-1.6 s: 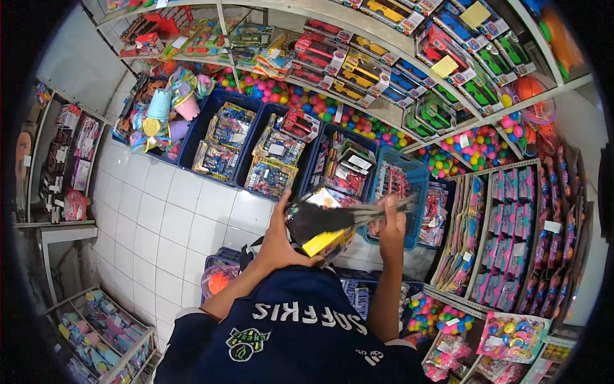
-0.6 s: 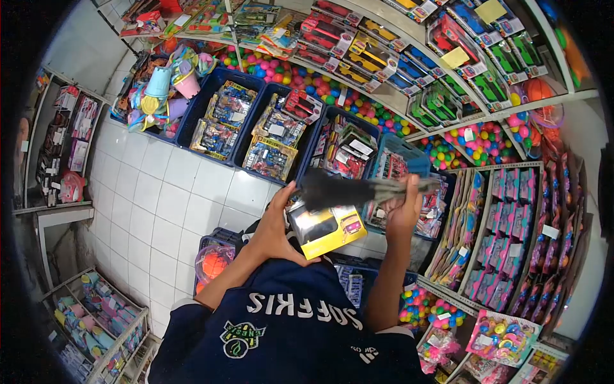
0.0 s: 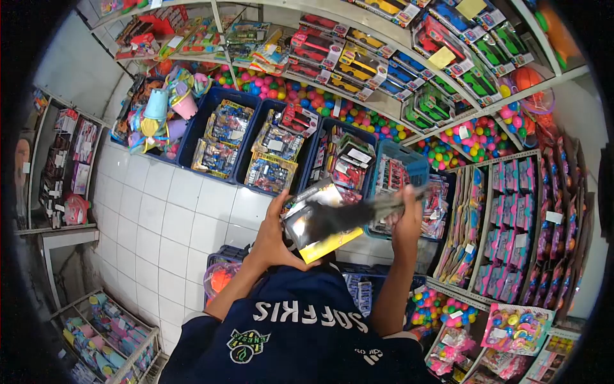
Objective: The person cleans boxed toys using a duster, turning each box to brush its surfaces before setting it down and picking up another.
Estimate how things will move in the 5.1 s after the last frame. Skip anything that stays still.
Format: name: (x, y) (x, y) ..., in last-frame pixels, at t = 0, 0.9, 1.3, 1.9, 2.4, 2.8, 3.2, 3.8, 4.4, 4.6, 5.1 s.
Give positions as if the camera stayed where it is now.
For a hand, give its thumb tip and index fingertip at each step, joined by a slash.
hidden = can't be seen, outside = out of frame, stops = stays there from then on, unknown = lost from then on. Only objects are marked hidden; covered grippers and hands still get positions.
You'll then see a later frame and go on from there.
yellow toy bus box: (321, 221) (316, 211) (354, 187) (406, 142) (416, 159) (419, 149) (424, 151) (430, 160) (432, 164) (434, 166) (428, 160)
black feather duster: (365, 211) (372, 225) (406, 197) (469, 173) (467, 180) (465, 180) (448, 192) (452, 190) (463, 189) (458, 191) (462, 180)
left hand: (316, 262)/(285, 190) (314, 248)/(274, 177) (329, 194)/(293, 144) (376, 147)/(379, 144) (387, 164)/(399, 154) (394, 164)/(398, 162) (405, 168)/(407, 171) (415, 174)/(415, 182) (420, 174)/(417, 183) (420, 176)/(418, 186) (415, 177)/(415, 182)
right hand: (409, 188)/(398, 199) (421, 196)/(408, 202) (444, 198)/(432, 201) (493, 186)/(484, 187) (490, 178)/(483, 181) (492, 180)/(484, 182) (471, 188)/(462, 188) (476, 190)/(464, 190) (486, 197)/(474, 195) (483, 191)/(471, 190) (487, 187)/(476, 185)

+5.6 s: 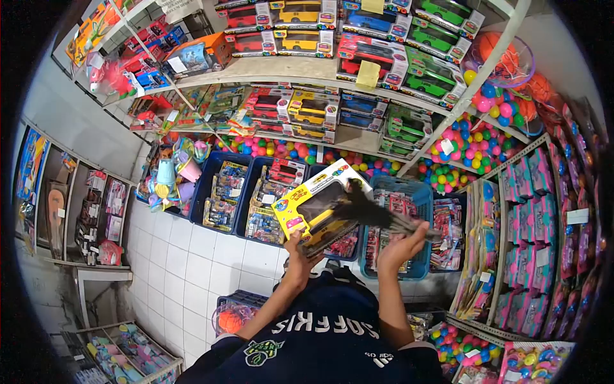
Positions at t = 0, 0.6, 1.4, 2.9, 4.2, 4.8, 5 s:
yellow toy bus box: (321, 207) (281, 222) (240, 226) (250, 239) (262, 258) (248, 250) (243, 259)
black feather duster: (386, 219) (324, 211) (305, 225) (278, 251) (286, 266) (280, 266) (269, 241)
left hand: (295, 233)/(311, 230) (251, 242)/(237, 219) (202, 238)/(207, 220) (215, 246)/(217, 224) (230, 259)/(233, 231) (206, 220)/(238, 216) (213, 216)/(246, 213)
right hand: (426, 226)/(415, 225) (373, 208)/(361, 211) (349, 231)/(339, 234) (322, 230)/(314, 236) (330, 240)/(324, 248) (309, 235)/(298, 243) (303, 235)/(292, 240)

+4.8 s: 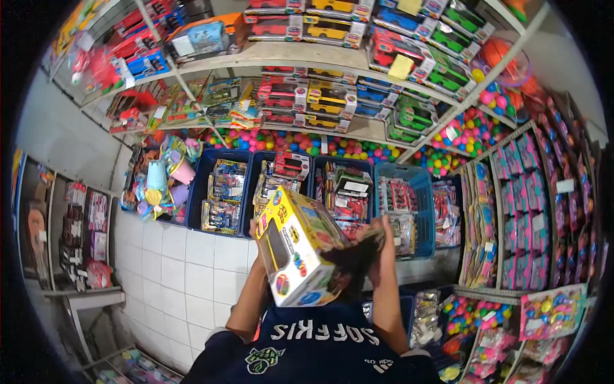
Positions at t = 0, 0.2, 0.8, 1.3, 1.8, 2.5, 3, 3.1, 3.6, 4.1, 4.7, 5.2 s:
yellow toy bus box: (303, 247) (304, 258) hidden hidden hidden hidden hidden hidden hidden hidden (324, 275) (320, 273)
black feather duster: (361, 254) (344, 230) (350, 260) (345, 256) (356, 229) (345, 227) (342, 262) (347, 241) (339, 253) (354, 257) (369, 205) (327, 207)
left hand: (249, 220)/(283, 211) (261, 214)/(297, 205) unknown
right hand: (389, 217)/(376, 227) (384, 217)/(372, 224) (398, 227)/(383, 231) (392, 234)/(379, 237) (404, 235)/(389, 235) (393, 228)/(372, 230) (384, 239)/(369, 245) (393, 232)/(377, 236) (375, 236)/(365, 239) (400, 239)/(387, 241) (391, 218)/(381, 210) (357, 210)/(346, 208)

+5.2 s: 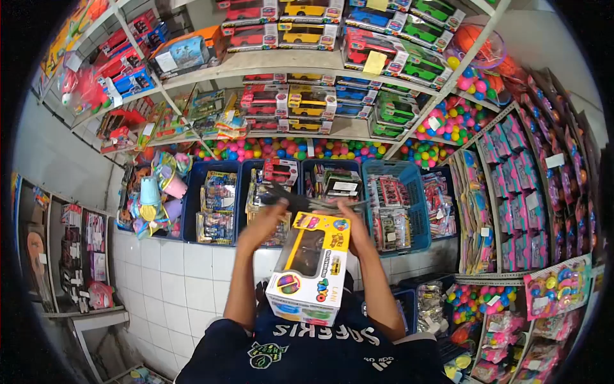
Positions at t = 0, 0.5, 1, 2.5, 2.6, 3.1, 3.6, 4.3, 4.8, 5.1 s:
yellow toy bus box: (311, 269) (307, 251) (316, 255) (317, 253) (319, 246) (326, 249) (327, 262) (377, 218) (388, 198) (376, 198)
black feather duster: (312, 204) (305, 203) (317, 204) (319, 209) (317, 209) (318, 206) (326, 201) (397, 181) (440, 169) (439, 171)
left hand: (285, 201)/(287, 211) (396, 351)/(406, 322) (502, 361)/(471, 248) (424, 366)/(432, 316) (429, 368)/(439, 317) (415, 374)/(446, 324) (350, 284)/(357, 247) (375, 251)/(348, 193) (359, 192)/(349, 164) (337, 189)/(347, 173)
right hand: (341, 204)/(331, 203) (334, 199)/(325, 200) (347, 204)/(337, 204) (348, 209)/(339, 208) (347, 209)/(337, 209) (350, 208)/(341, 209) (360, 202)/(349, 201) (417, 188)/(408, 185) (466, 181)/(456, 178) (463, 186)/(455, 184)

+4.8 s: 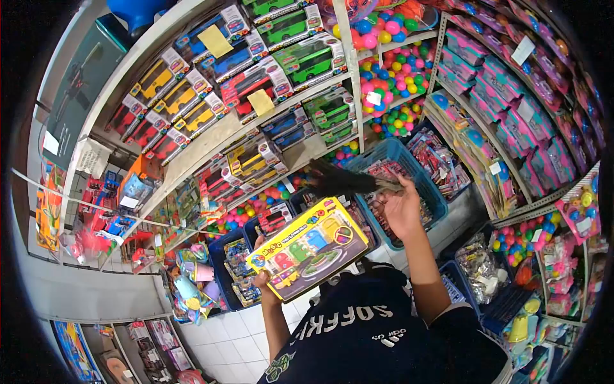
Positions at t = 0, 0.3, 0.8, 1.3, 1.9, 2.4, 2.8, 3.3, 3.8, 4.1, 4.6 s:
yellow toy bus box: (311, 250) (309, 248) (292, 246) (285, 257) (277, 258) (277, 277) (268, 284) (264, 294) (261, 311) (264, 314) (271, 314)
black feather duster: (361, 182) (363, 184) (367, 214) (359, 230) (324, 205) (299, 219) (305, 241) (313, 251) (309, 282) (289, 280) (306, 285)
left hand: (263, 273)/(265, 237) (256, 270)/(274, 239) (250, 280)/(273, 251) (242, 293)/(258, 262) (240, 289)/(254, 261) (238, 305)/(251, 276) (236, 309)/(249, 285) (231, 316)/(245, 293) (228, 326)/(241, 305) (233, 329)/(245, 308) (241, 330)/(247, 311)
right hand: (402, 175)/(388, 179) (403, 180)/(391, 185) (392, 185)/(382, 191) (364, 185)/(362, 196) (356, 181)/(351, 188) (318, 193)/(317, 202) (304, 202)/(302, 211) (318, 219)/(317, 229) (319, 253)/(318, 261) (306, 263)/(305, 270) (326, 267)/(323, 274)

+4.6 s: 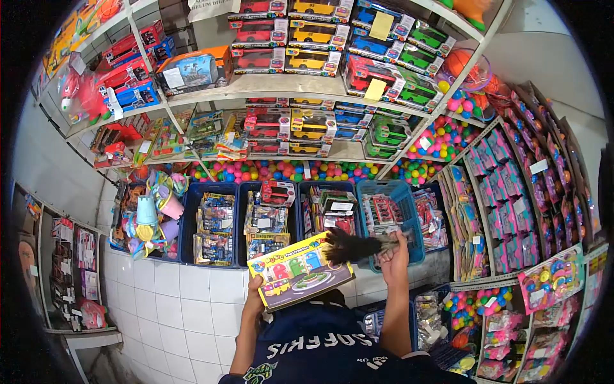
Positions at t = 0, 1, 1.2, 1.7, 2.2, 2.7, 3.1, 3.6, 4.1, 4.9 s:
yellow toy bus box: (300, 272) (314, 267) (315, 264) (312, 261) (311, 252) (319, 261) (331, 264) (330, 254) (359, 229) (405, 221)
black feather duster: (367, 247) (343, 269) (343, 276) (332, 282) (332, 271) (340, 257) (341, 262) (351, 239) (384, 230) (412, 218)
left hand: (255, 279)/(261, 260) (294, 277)/(273, 254) (298, 277)/(278, 256) (297, 273)/(274, 258) (301, 271)/(273, 252) (308, 277)/(285, 247) (323, 278)/(299, 250) (323, 264)/(298, 242) (348, 242)/(327, 220) (399, 231)/(377, 209)
right hand: (400, 233)/(393, 239) (374, 237)/(366, 249) (360, 246)/(358, 258) (345, 248)/(344, 260) (358, 240)/(353, 253) (374, 241)/(365, 246) (377, 255)/(367, 263) (383, 246)/(373, 252) (413, 228)/(408, 236) (432, 207)/(429, 214)

